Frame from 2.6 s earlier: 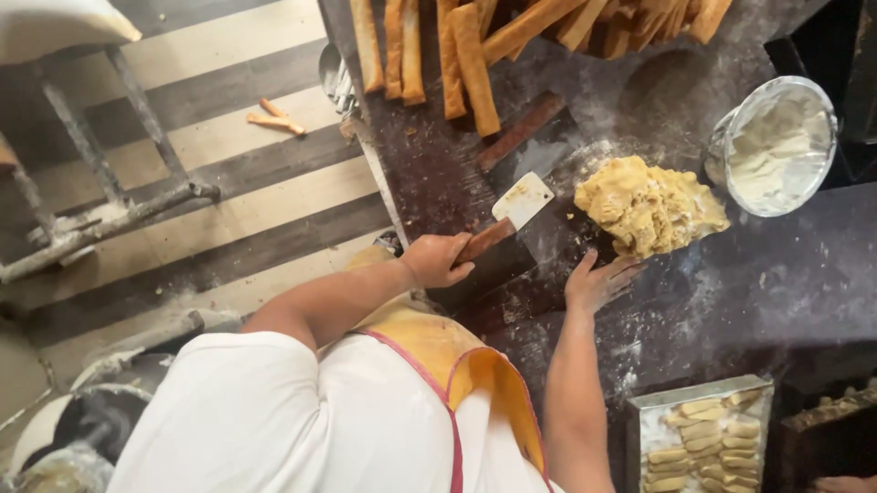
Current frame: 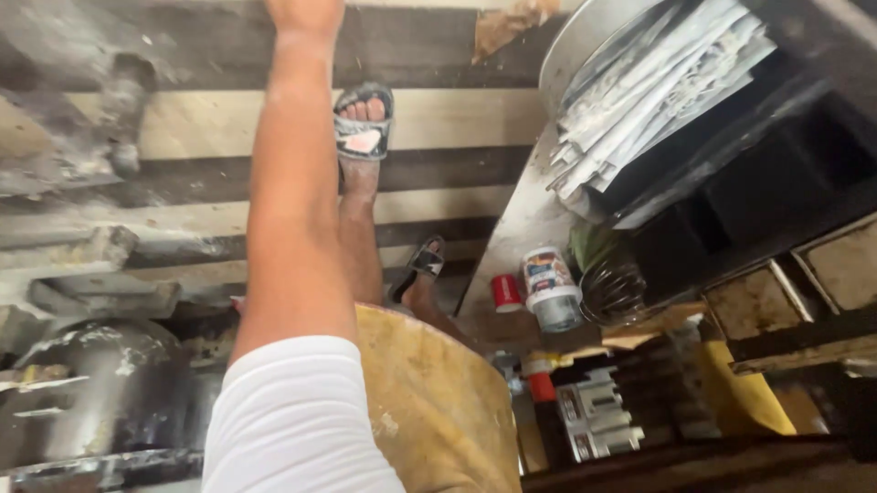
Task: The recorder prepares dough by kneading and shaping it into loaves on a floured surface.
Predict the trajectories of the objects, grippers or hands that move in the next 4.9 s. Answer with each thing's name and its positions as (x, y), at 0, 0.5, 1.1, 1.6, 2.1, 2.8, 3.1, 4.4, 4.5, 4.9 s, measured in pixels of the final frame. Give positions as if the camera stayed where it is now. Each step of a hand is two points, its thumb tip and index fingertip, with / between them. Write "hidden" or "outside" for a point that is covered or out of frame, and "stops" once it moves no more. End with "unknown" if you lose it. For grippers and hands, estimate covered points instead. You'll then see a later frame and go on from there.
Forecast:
dark brown toasted bread stick: hidden hidden (238, 343) outside hidden hidden hidden hidden hidden hidden
thin pale toasted bread stick: hidden hidden (324, 377) (321, 335) (347, 267) (214, 121) outside outside outside outside

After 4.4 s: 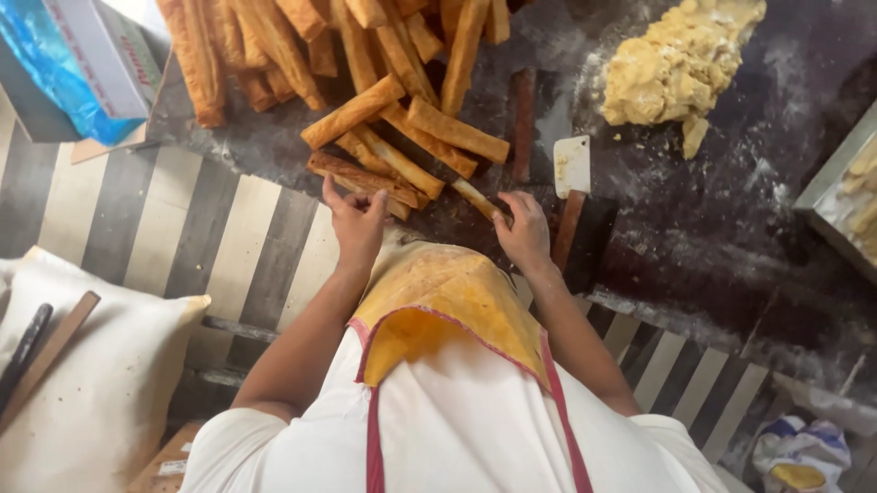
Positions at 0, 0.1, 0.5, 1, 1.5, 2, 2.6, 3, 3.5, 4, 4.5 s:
yellow dough: (677, 62) (677, 62) (677, 62) (677, 62) (677, 62) (677, 62) (748, 22) (757, 19) (858, 183) (778, 236) (761, 231)
black bench scraper with wooden handle: (581, 238) (581, 238) (581, 238) (595, 264) (585, 213) (610, 202) (596, 179) stops
thin pale toasted bread stick: (478, 201) (475, 199) (460, 190) stops
left hand: (382, 194)/(328, 177) (380, 193)/(327, 170) (381, 215)/(348, 178) (580, 285)/(581, 265) (618, 222)/(611, 213) (657, 208)/(653, 179) (742, 16)/outside (763, 29)/outside (843, 199)/outside (761, 219)/(777, 187) (766, 267)/(782, 233)
right hand: (497, 214)/(502, 194) (496, 211)/(502, 192) (519, 241)/(529, 226) (595, 295)/(619, 282) (689, 273)/(697, 254) (749, 164)/(787, 139) (791, 39)/(787, 34) (784, 10)/(792, 8) (852, 218)/(857, 202) (791, 291)/(814, 282) (731, 260)/(777, 234)

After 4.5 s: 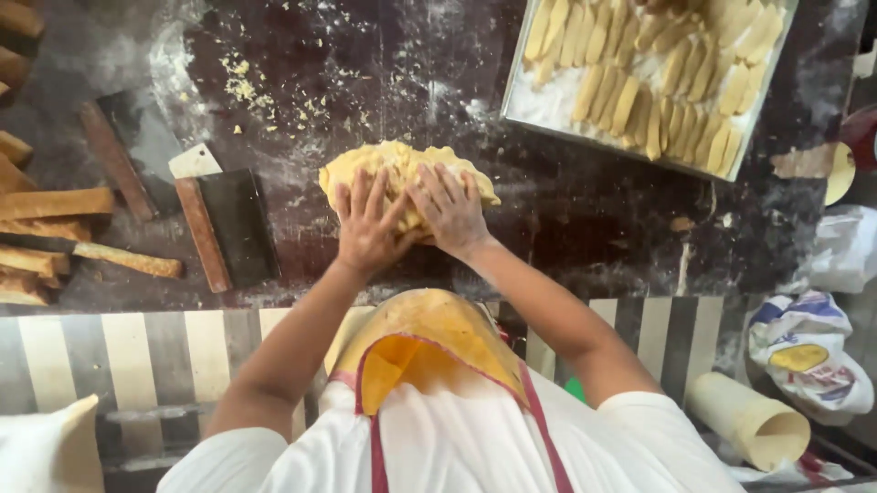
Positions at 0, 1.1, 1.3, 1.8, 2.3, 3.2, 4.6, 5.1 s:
yellow dough: (407, 185) (397, 160) (406, 168) (399, 214) (403, 164) (412, 178) (435, 187) (440, 177)
left hand: (423, 229)/(407, 183) (398, 195)/(392, 155) (388, 157)/(384, 129) (405, 240)/(396, 209) (405, 156)/(401, 124) (388, 108)/(389, 92) (358, 167)/(345, 134) (441, 201)/(437, 158)
right hand: (409, 230)/(407, 185) (400, 208)/(406, 158) (423, 155)/(429, 124) (410, 234)/(406, 212) (412, 155)/(415, 122) (435, 132)/(439, 106) (518, 189)/(537, 161) (453, 208)/(467, 166)

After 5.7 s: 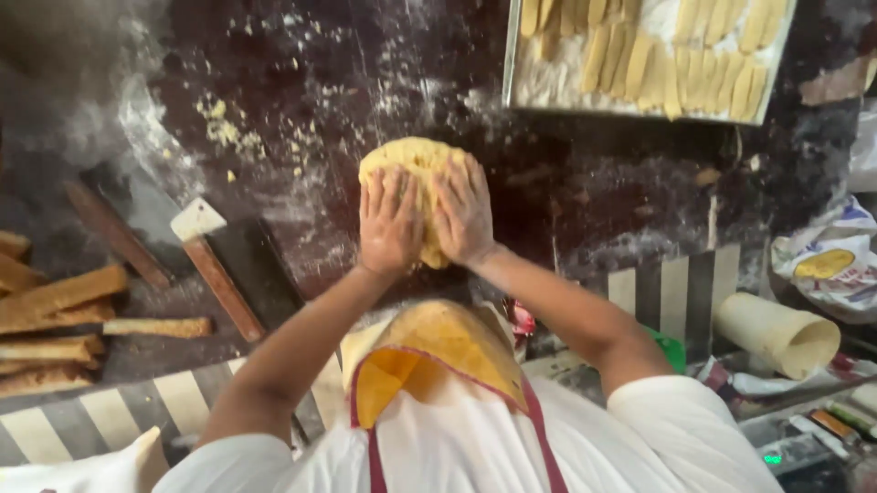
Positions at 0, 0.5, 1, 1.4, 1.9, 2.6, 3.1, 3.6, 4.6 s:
yellow dough: (418, 192) (441, 189) (436, 174) (439, 184) (471, 191) (471, 191) (471, 191) (463, 183) (459, 179)
black bench scraper with wooden handle: (243, 281) (243, 281) (252, 291) (146, 263) (245, 150) (381, 238) (476, 179) (313, 247) (321, 213)
left hand: (417, 214)/(411, 179) (417, 206)/(412, 170) (262, 303)/(219, 301) (155, 271)/(104, 258) (258, 179)/(197, 148) (374, 245)/(339, 215) (473, 202)/(441, 173) (322, 251)/(278, 243) (478, 119)/(471, 94)
right hand: (437, 211)/(439, 172) (440, 201)/(434, 165) (422, 236)/(423, 211) (356, 263)/(343, 242) (313, 226)/(340, 177) (430, 193)/(424, 170) (504, 196)/(505, 183) (493, 252)/(492, 223) (487, 122)/(488, 96)

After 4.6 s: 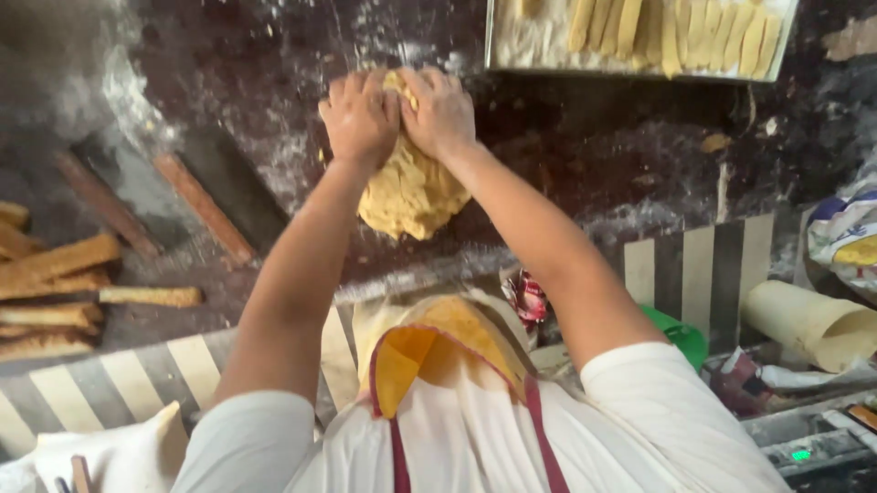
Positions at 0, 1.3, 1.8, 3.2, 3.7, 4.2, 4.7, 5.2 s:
yellow dough: (410, 157) (396, 211) (406, 157) (423, 151) (424, 212) (428, 198) (427, 163) (437, 225)
left hand: (390, 95)/(381, 66) (387, 249)/(375, 219) (386, 154)/(377, 127) (408, 126)/(403, 113) (393, 293)/(392, 271) (398, 232)/(383, 204) (405, 212)/(388, 180) (427, 288)/(419, 261)
right hand: (403, 97)/(401, 68) (397, 249)/(393, 221) (405, 152)/(403, 122) (421, 129)/(419, 115) (428, 287)/(425, 267) (406, 234)/(410, 210) (422, 210)/(422, 189) (436, 292)/(438, 272)

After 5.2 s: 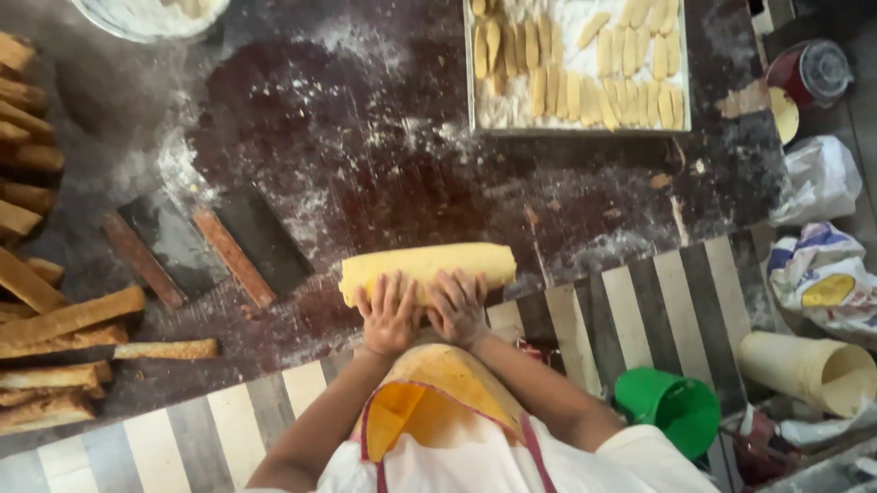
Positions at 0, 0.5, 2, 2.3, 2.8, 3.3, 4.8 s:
yellow dough: (426, 270) (428, 201) (374, 264) (396, 298) (398, 211) (406, 269) (405, 238)
left hand: (420, 305)/(411, 278) (415, 184)/(407, 170) (382, 299)/(376, 275) (418, 342)/(401, 313) (397, 180)/(389, 194) (385, 330)/(379, 299) (429, 207)/(402, 175)
right hand: (429, 308)/(429, 284) (428, 185)/(425, 167) (397, 299)/(394, 272) (414, 345)/(413, 306) (398, 172)/(413, 182) (412, 326)/(407, 299) (467, 219)/(477, 211)

